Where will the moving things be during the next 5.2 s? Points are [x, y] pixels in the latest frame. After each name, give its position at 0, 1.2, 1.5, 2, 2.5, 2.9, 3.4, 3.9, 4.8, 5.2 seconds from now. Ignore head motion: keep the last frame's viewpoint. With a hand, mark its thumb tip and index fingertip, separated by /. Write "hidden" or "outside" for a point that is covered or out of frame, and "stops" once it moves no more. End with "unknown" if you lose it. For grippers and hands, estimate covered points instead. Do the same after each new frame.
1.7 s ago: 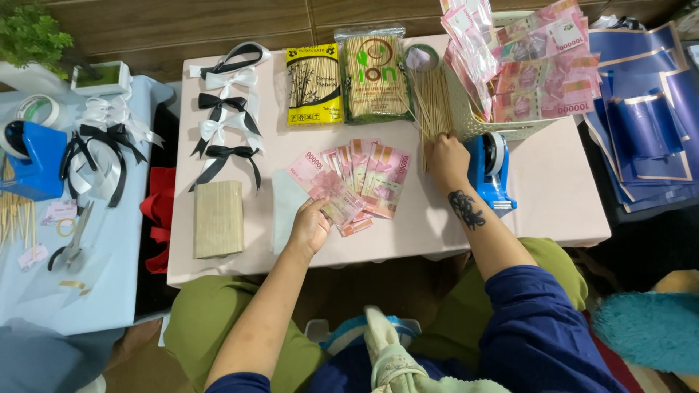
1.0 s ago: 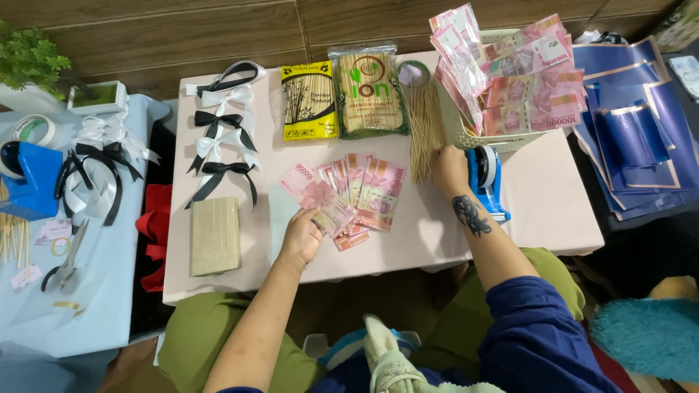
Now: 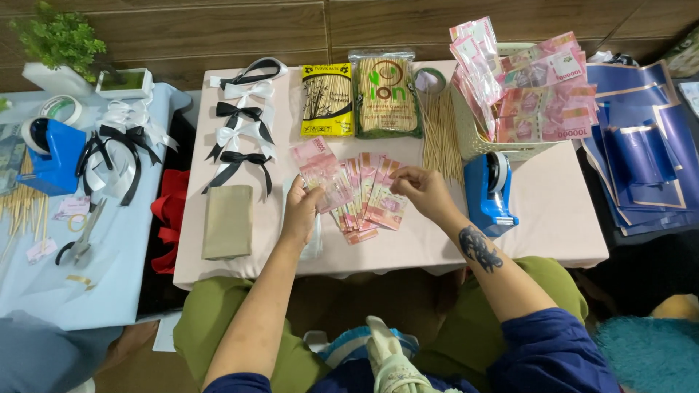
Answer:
pink banknote in clear sleeve: [322, 174] [361, 183] [377, 191] [389, 177] [394, 173] [392, 173] [392, 173] [388, 171] [378, 168] [373, 166]
bamboo skewer: [380, 180] [366, 207] [375, 220] [380, 203] [384, 201] [381, 201] [377, 200] [374, 199] [368, 196] [365, 193]
left hand: [325, 185]/[319, 169] [364, 214]/[341, 182] [378, 224]/[356, 180] [377, 218]/[378, 208] [381, 219]/[381, 207] [380, 217]/[378, 211] [374, 216]/[374, 209] [371, 215]/[370, 210] [366, 211]/[365, 209] [364, 209]/[362, 206]
right hand: [396, 182]/[390, 177] [360, 191]/[373, 178] [373, 176]/[395, 149] [388, 162]/[411, 132] [396, 160]/[418, 131] [396, 159]/[411, 132] [395, 160]/[410, 131] [427, 159]/[435, 137] [508, 219]/[507, 218] [508, 221]/[508, 224]

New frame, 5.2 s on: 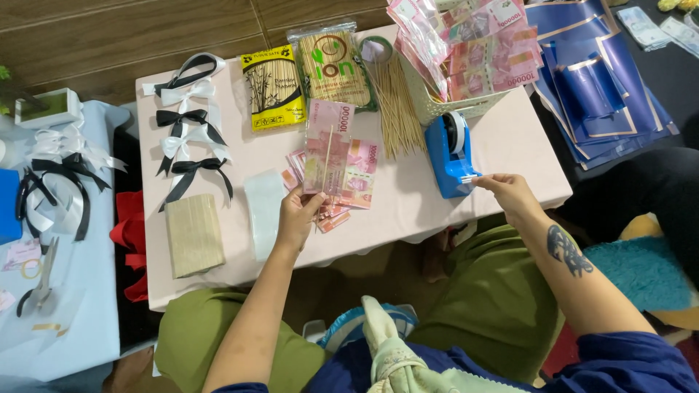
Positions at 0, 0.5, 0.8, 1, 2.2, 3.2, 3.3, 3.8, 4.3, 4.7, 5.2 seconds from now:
pink banknote in clear sleeve: [327, 148] [316, 145] [318, 143] [325, 146] [338, 151] [354, 142] [353, 143] [336, 139] [328, 137] stops
bamboo skewer: [324, 178] [314, 175] [316, 170] [320, 173] [329, 180] [343, 173] [343, 173] [331, 170] [325, 170] stops
right hand: [472, 179]/[473, 181] [470, 189]/[471, 192] [413, 207]/[408, 206] [379, 157]/[379, 152] [338, 137]/[347, 105] [354, 122]/[364, 94] [351, 122]/[362, 93] [417, 112]/[422, 102] [471, 174]/[472, 168] [468, 173]/[467, 172] [471, 180]/[474, 183]

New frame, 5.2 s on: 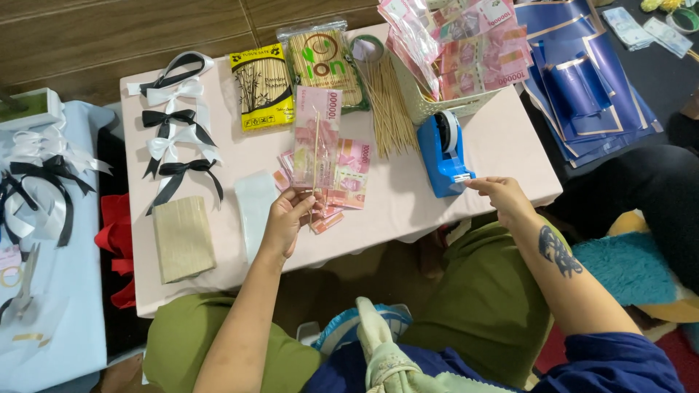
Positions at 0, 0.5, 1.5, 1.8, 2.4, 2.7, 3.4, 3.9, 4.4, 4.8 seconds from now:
pink banknote in clear sleeve: [317, 139] [311, 135] [317, 135] [321, 136] [325, 135] [317, 133] [309, 149] [307, 150] [334, 175] [341, 162]
bamboo skewer: [315, 171] [310, 170] [310, 170] [315, 170] [316, 171] [314, 170] [313, 184] [313, 185] [335, 211] [331, 208]
left hand: [315, 198]/[314, 188] [313, 195]/[312, 185] [311, 193]/[310, 183] [315, 195]/[315, 184] [320, 197]/[320, 186] [318, 196]/[317, 185] [317, 189]/[313, 186] [317, 191]/[315, 191] [334, 207]/[340, 205] [335, 205]/[334, 200]
right hand: [464, 181]/[467, 184] [463, 184]/[467, 188] [328, 182]/[329, 179] [322, 184]/[323, 180] [321, 181]/[324, 177] [325, 176]/[341, 145] [316, 199]/[326, 161] [320, 199]/[321, 165] [335, 176]/[327, 161] [333, 163]/[338, 155]

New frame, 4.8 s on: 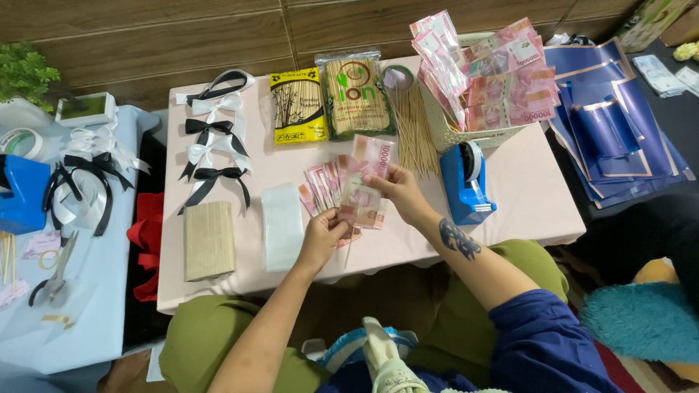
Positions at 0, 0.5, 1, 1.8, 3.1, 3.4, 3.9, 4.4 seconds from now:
pink banknote in clear sleeve: [366, 180] [368, 185] [587, 77] [514, 102] [509, 105] stops
left hand: [356, 221]/[356, 216] [346, 219]/[349, 217] [307, 198]/[314, 188] [305, 197]/[311, 189] [297, 196]/[305, 189] [270, 191]/[277, 186] [275, 230]/[260, 228] [260, 232]/[261, 231]
right hand: [359, 181]/[365, 174] [361, 176]/[368, 176] [602, 67]/[602, 82] [526, 95]/[535, 95] [537, 111]/[550, 101] [550, 91]/[570, 81] [521, 110]/[528, 101] [513, 111]/[520, 102]

